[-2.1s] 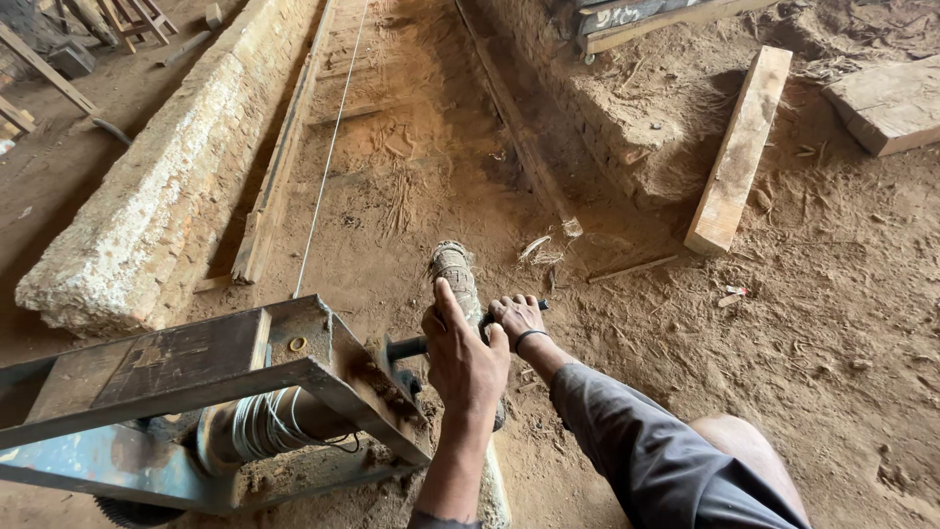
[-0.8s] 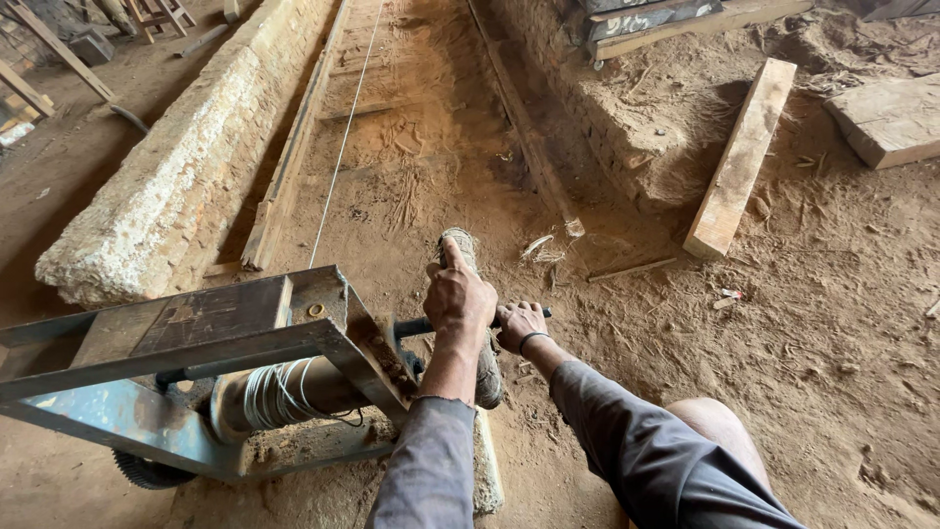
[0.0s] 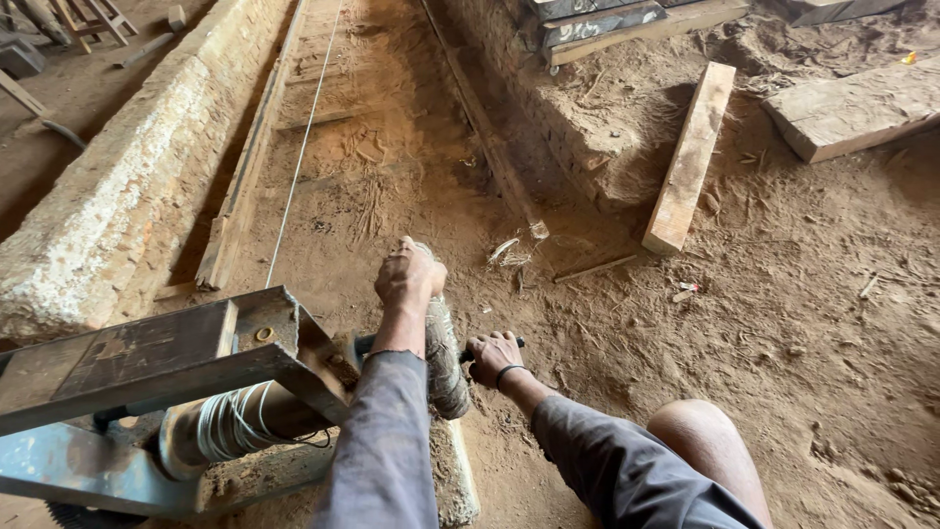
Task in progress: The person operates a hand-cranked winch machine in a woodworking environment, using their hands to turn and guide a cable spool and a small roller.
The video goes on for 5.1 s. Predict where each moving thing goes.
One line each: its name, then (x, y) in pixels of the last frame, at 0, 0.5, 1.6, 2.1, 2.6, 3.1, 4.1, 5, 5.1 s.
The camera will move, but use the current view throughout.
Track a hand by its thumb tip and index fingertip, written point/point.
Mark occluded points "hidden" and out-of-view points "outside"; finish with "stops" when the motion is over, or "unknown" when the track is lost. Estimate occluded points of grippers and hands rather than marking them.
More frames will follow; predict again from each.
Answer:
left hand: (425, 269)/(411, 264) (423, 262)/(406, 253) (443, 310)/(406, 277) (447, 310)/(401, 262) (430, 291)/(400, 245) (432, 275)/(408, 244) (432, 259)/(422, 255) (438, 265)/(432, 275) (439, 267)/(434, 277)
right hand: (474, 366)/(471, 355) (479, 376)/(475, 366) (483, 386)/(481, 378) (484, 393)/(482, 383) (484, 396)/(484, 387) (482, 395)/(489, 389) (471, 383)/(481, 384) (454, 364)/(465, 353) (450, 361)/(462, 352)

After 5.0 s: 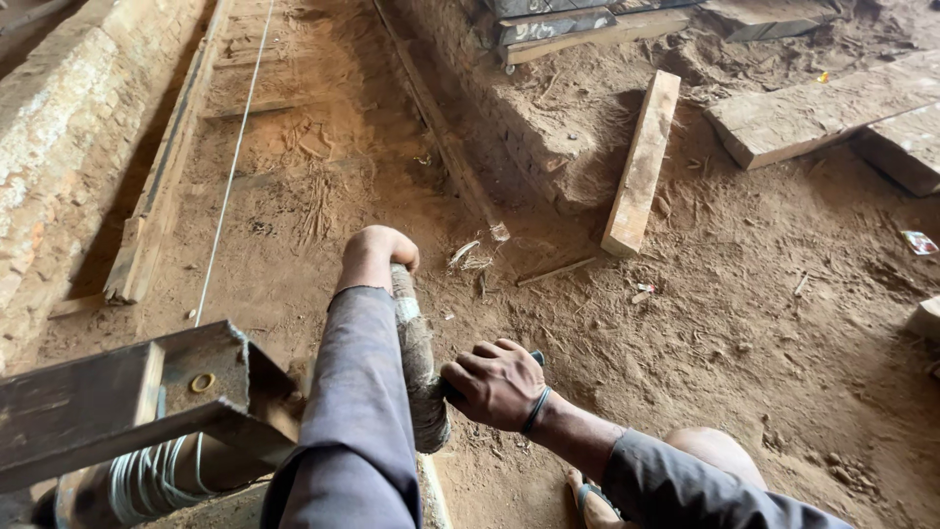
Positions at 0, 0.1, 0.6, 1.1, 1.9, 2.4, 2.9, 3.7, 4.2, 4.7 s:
left hand: (408, 275)/(401, 286) (408, 277)/(403, 288) (402, 249)/(382, 247) (394, 374)/(378, 351) (410, 427)/(423, 408) (401, 407)/(424, 396) (393, 385)/(422, 381) (420, 384)/(423, 382) (454, 399)/(402, 362) (460, 400)/(381, 360)
right hand: (442, 390)/(454, 377) (438, 388)/(451, 377) (432, 377)/(445, 367) (434, 364)/(437, 349) (429, 341)/(441, 326) (416, 322)/(432, 313) (410, 296)/(433, 297) (416, 279)/(426, 271) (413, 272)/(424, 260) (403, 268)/(417, 257)

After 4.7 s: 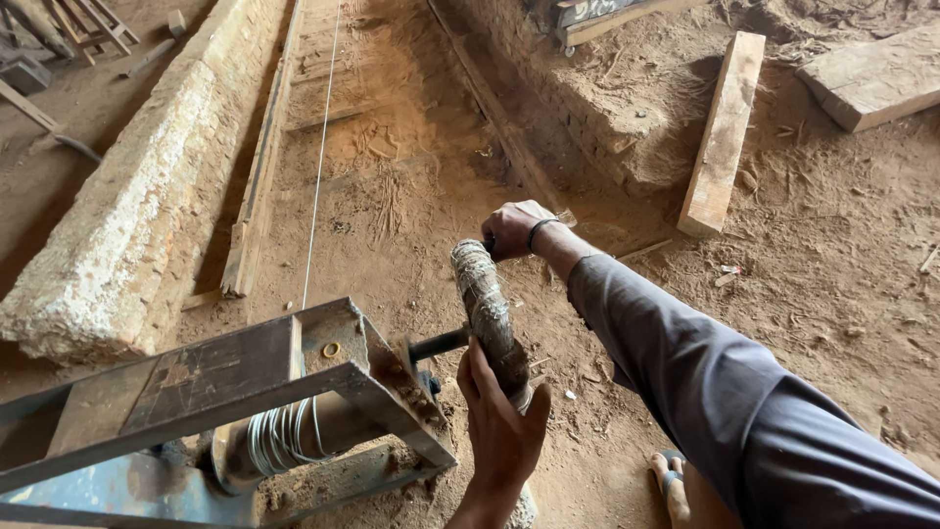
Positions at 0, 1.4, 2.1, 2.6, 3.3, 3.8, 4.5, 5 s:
cloth-wrapped winch handwheel with crank handle: (492, 323) (499, 335) (493, 342) (483, 343) (468, 332) (464, 322) stops
left hand: (546, 378)/(470, 339) (511, 306)/(474, 254) (501, 270)/(464, 232) (482, 265)/(459, 244) (481, 477)/(471, 469) unknown
right hand: (483, 255)/(495, 244) (494, 286)/(505, 278) (498, 302)/(511, 299) (503, 327)/(513, 326) (504, 356)/(520, 354) (508, 372)/(519, 367) (521, 385)/(526, 378) (521, 395)/(531, 387)

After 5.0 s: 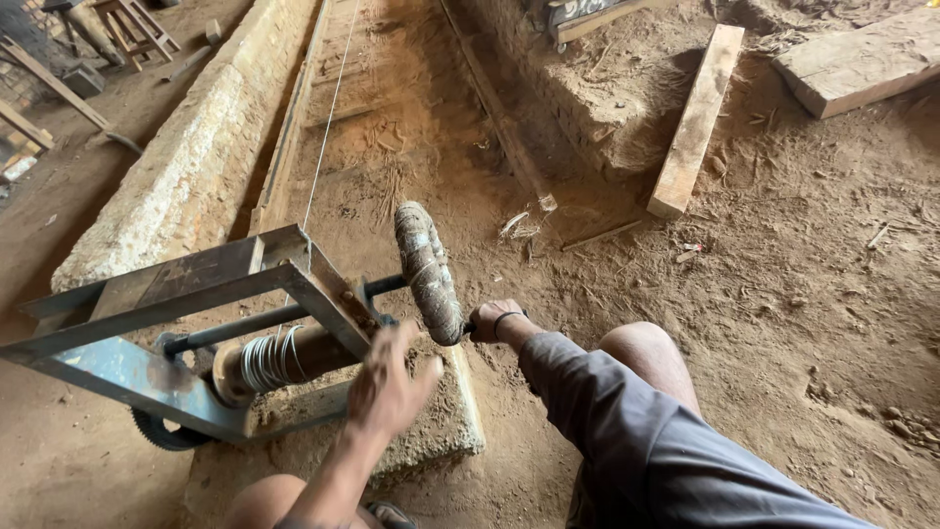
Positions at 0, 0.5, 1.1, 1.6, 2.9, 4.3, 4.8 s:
left hand: (438, 367)/(412, 332) (434, 261)/(397, 220) (427, 247)/(400, 206) (435, 240)/(405, 210) (438, 225)/(432, 223) (424, 199)/(414, 206) (397, 239)/(402, 239)
right hand: (470, 335)/(482, 331) (477, 343)/(485, 337) (478, 340)/(488, 336) (479, 340)/(487, 337) (457, 297)/(476, 300) (431, 246)/(451, 243) (427, 232)/(449, 231)

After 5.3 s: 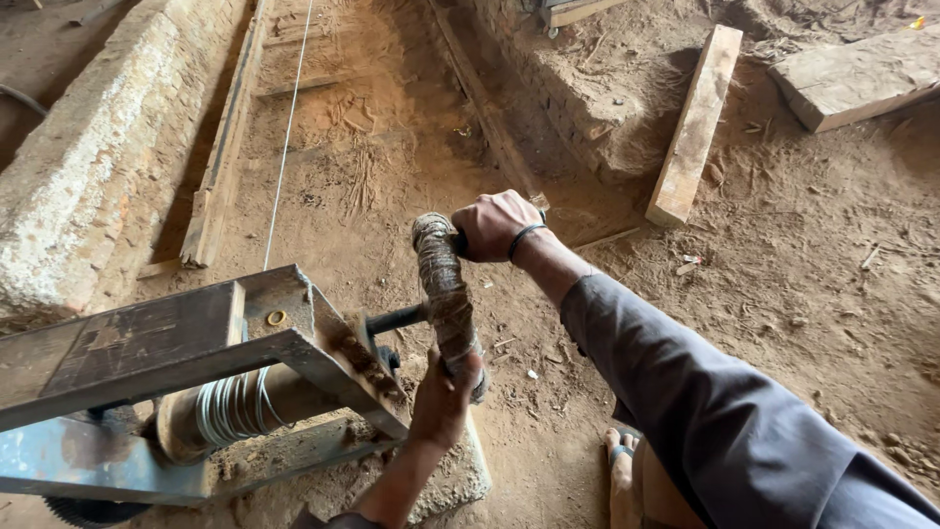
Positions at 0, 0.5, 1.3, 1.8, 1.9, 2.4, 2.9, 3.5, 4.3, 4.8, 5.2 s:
cloth-wrapped winch handwheel with crank handle: (449, 306) (453, 303) (455, 299) (453, 300) (455, 302) (458, 313) (455, 318) (451, 320) (442, 327) (447, 321) (443, 316)
left hand: (467, 357)/(440, 335) (493, 362)/(451, 329) (499, 349)/(439, 303) (492, 308)/(438, 262) (487, 303)/(437, 256) (476, 287)/(434, 238) (469, 271)/(432, 226) (459, 255)/(425, 217) (444, 237)/(425, 240) (433, 236)/(427, 233) (441, 286)/(412, 259)
right hand: (452, 238)/(473, 236) (453, 231)/(470, 225) (453, 231)/(468, 227) (454, 241)/(470, 235) (454, 243)/(469, 236) (459, 251)/(470, 248) (460, 260)/(472, 259) (463, 278)/(475, 278) (475, 325)/(486, 326) (479, 329)/(487, 335) (472, 337)/(483, 339)

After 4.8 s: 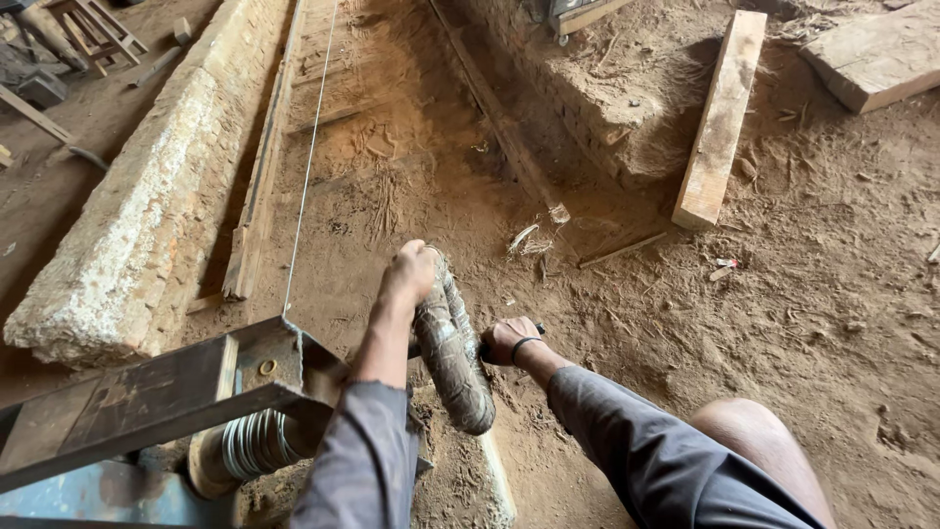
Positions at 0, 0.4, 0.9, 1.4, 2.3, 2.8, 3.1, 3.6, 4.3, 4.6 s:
left hand: (426, 260)/(424, 257) (425, 313)/(398, 288) (444, 326)/(399, 298) (447, 326)/(399, 299) (464, 326)/(411, 290) (447, 318)/(409, 267) (445, 315)/(408, 259) (440, 303)/(409, 250) (440, 281)/(422, 263) (441, 275)/(427, 272)
right hand: (486, 346)/(496, 351) (480, 354)/(492, 356) (482, 362)/(490, 358) (492, 372)/(497, 369) (493, 398)/(506, 392) (495, 399)/(507, 396) (497, 403)/(508, 400) (504, 409)/(512, 404) stops

